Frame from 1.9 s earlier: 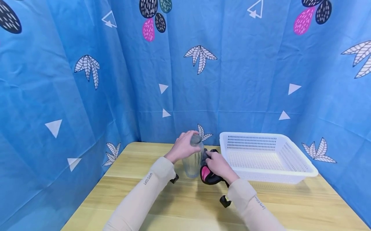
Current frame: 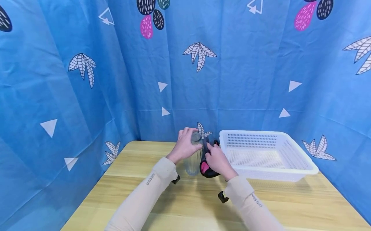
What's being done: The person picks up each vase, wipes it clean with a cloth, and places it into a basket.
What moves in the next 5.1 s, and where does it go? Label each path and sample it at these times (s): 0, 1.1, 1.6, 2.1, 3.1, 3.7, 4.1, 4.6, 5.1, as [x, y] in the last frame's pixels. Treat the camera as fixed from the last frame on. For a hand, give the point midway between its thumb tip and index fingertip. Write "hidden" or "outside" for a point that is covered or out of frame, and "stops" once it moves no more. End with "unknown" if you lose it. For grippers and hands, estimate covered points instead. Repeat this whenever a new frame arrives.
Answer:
dark gray and pink cloth: [208, 161] [208, 151] [208, 166] [208, 176] [208, 170] [206, 175] [212, 175] stops
right hand: [204, 148] [204, 138] [204, 153] [203, 162] [202, 156] [203, 162] [218, 152] [266, 145] [293, 150]

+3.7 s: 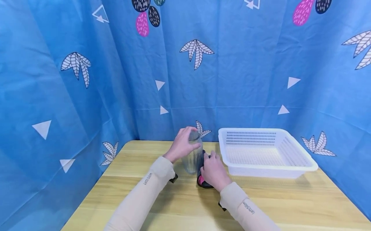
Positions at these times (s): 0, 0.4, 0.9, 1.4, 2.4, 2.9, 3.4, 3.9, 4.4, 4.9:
clear glass vase: [192, 153] [192, 154] [192, 154] [192, 154] [192, 152] [192, 149] [202, 131] [230, 122] [252, 129] [254, 140]
dark gray and pink cloth: [205, 173] [213, 174] stops
left hand: [197, 137] [197, 138] [197, 138] [197, 139] [190, 139] [190, 135] [207, 118] [241, 111] [266, 121] [267, 135]
right hand: [202, 161] [216, 151] [265, 143] [292, 147] [295, 149] stops

